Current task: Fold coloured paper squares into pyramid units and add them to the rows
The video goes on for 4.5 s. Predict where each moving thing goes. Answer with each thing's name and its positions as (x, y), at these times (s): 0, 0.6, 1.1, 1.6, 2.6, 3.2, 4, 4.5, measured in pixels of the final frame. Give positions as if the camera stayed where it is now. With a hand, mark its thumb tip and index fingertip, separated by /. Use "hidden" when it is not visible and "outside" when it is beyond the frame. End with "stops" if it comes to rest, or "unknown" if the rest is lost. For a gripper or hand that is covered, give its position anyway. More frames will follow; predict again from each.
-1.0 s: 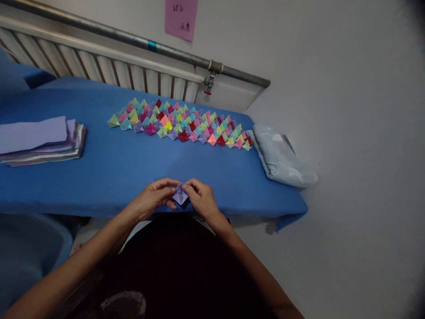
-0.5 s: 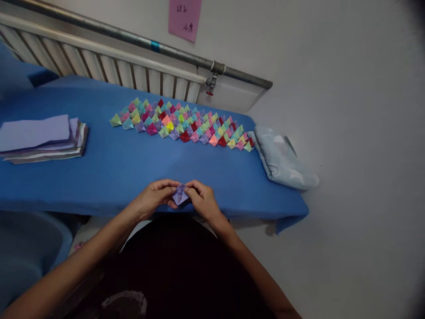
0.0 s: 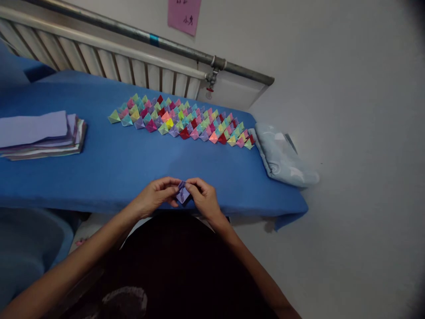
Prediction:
purple folded paper unit: (183, 194) (184, 193) (182, 193) (181, 193) (181, 188) (183, 182) (183, 188) (184, 187)
left hand: (182, 189)/(184, 185) (182, 194)/(184, 186) (182, 192)/(182, 185) (182, 187)/(181, 184) (181, 185)/(181, 179) (178, 179)/(178, 173) (180, 185)/(183, 188) (182, 181)/(182, 185)

